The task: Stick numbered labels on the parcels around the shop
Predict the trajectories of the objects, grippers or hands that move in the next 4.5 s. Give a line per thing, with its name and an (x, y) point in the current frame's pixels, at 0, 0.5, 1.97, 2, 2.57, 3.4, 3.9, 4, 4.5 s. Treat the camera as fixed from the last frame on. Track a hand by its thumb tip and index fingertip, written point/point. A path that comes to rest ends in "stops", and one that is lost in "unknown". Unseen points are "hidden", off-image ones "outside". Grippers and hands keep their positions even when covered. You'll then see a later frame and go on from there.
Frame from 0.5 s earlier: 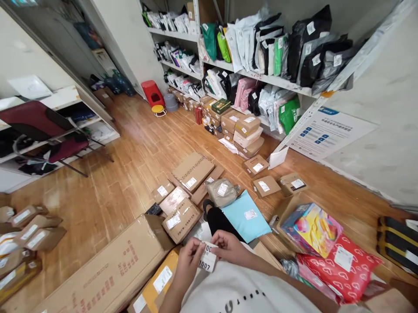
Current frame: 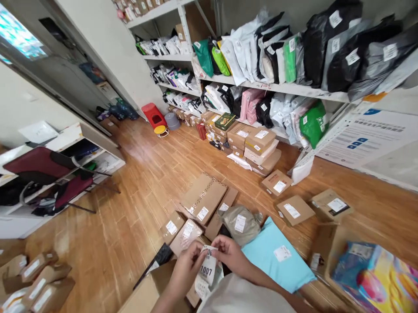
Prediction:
long white strip of numbered labels: (208, 268) (189, 194) (219, 190) (219, 191) (216, 201) (215, 202) (211, 207) (211, 206) (212, 193)
number label 1006: (210, 250) (193, 189) (221, 190) (222, 191) (239, 216) (234, 222) hidden hidden hidden
number label 1007: (206, 271) (190, 203) (216, 192) (217, 194) (214, 202) (213, 202) (209, 207) (209, 205) (211, 193)
number label 1008: hidden hidden (215, 193) (215, 193) (211, 202) (210, 202) (206, 207) (206, 206) (209, 192)
left hand: (207, 255)/(206, 260) (190, 186)/(191, 192) (221, 190)/(218, 192) (221, 191)/(218, 193) (216, 201)/(211, 200) (216, 202)/(211, 200) (211, 206)/(206, 206) (211, 204)/(206, 205) (209, 191)/(208, 193)
right hand: (211, 257)/(214, 254) (193, 187)/(197, 191) (223, 190)/(223, 191) (224, 191)/(223, 192) (240, 217)/(241, 219) (235, 223)/(236, 224) unknown

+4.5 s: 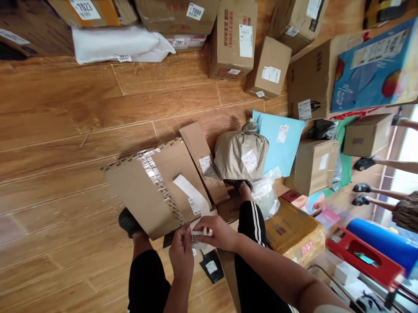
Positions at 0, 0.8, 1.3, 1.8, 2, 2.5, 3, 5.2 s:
long white strip of numbered labels: (201, 222) (193, 206) (174, 214) (129, 260) (137, 243) (149, 230) (157, 230) (105, 248)
number label 1007: (199, 228) (197, 150) (192, 135) stops
number label 1008: (197, 237) (193, 207) (173, 226) (126, 273) (140, 254) (150, 234) (151, 203) hidden
number label 1009: hidden (197, 217) hidden hidden hidden (154, 246) hidden hidden
left hand: (190, 230)/(191, 228) (190, 209)/(188, 217) (166, 237)/(169, 238) (118, 280)/(123, 273) (135, 259)/(139, 262) (145, 238)/(153, 239) (160, 247)/(161, 249) (124, 273)/(123, 265)
right hand: (199, 236)/(196, 227) (195, 149)/(195, 150) (179, 150)/(181, 147) (131, 287)/(133, 249) (131, 269)/(136, 242) (146, 231)/(150, 229) (153, 200)/(155, 200) (189, 206)/(190, 203)

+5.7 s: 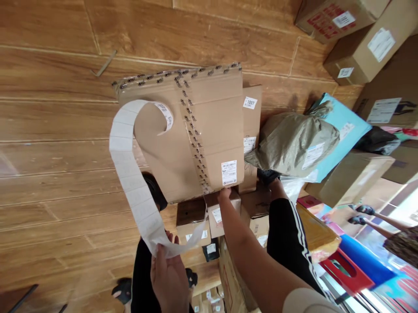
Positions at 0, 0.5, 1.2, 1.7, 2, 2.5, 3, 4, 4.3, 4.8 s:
long white strip of numbered labels: (144, 213) hidden hidden hidden hidden hidden hidden (264, 245) (268, 190) (271, 178)
number label 1009: hidden hidden hidden hidden hidden hidden hidden (314, 278) (296, 247) (299, 235)

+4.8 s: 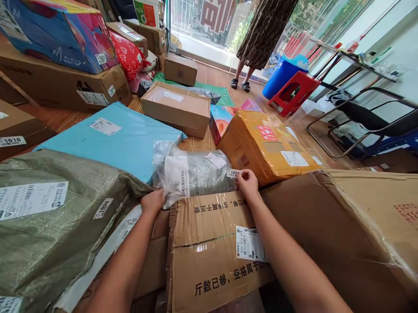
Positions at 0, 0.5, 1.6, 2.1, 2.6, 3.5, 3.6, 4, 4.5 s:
long white strip of numbered labels: (118, 239) (127, 240) (134, 309) outside outside outside outside outside outside
number label 1010: hidden hidden hidden (215, 312) outside outside outside outside hidden
left hand: (164, 196)/(164, 195) (168, 192)/(165, 192) (167, 212)/(155, 219) outside/(201, 279) outside/(231, 297) outside outside outside outside
right hand: (237, 176)/(236, 175) (226, 179)/(227, 177) (237, 170)/(236, 165) outside/(222, 306) outside/(233, 310) outside outside outside (325, 300)/(325, 309)

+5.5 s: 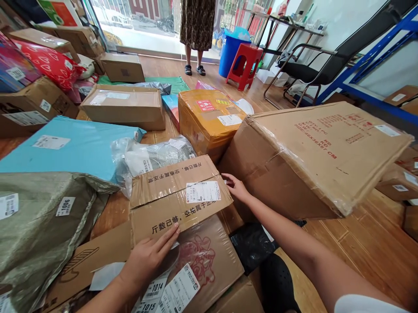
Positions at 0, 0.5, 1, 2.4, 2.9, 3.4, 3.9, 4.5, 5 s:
long white strip of numbered labels: (155, 287) (132, 263) (222, 294) outside outside outside outside outside outside
number label 1011: hidden hidden (237, 249) outside outside (255, 284) hidden hidden hidden
number label 1012: hidden hidden (235, 268) outside outside outside outside outside outside
left hand: (161, 245)/(180, 234) (184, 252)/(192, 252) (236, 256)/(234, 257) outside outside outside outside outside outside
right hand: (224, 185)/(222, 176) (230, 181)/(223, 179) (239, 251)/(238, 249) outside outside (262, 288)/(260, 282) (241, 267)/(241, 265) (249, 274)/(235, 243) (251, 264)/(247, 259)

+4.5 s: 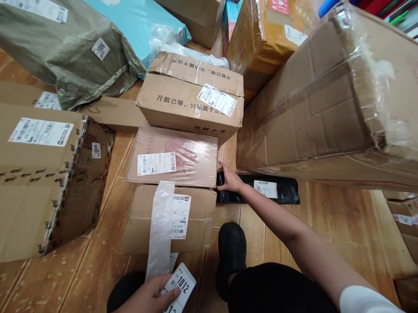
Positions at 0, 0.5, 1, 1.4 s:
long white strip of numbered labels: (167, 270) (173, 261) (175, 258) (165, 278)
number label 1012: (183, 283) (186, 260) (181, 255) (173, 249)
left hand: (186, 289)/(177, 299) (188, 262)/(184, 274) (179, 262)/(188, 256) (169, 257)/(170, 273)
right hand: (217, 187)/(220, 163) (225, 171)/(224, 167) (184, 254)/(185, 245) (177, 252)/(179, 244)

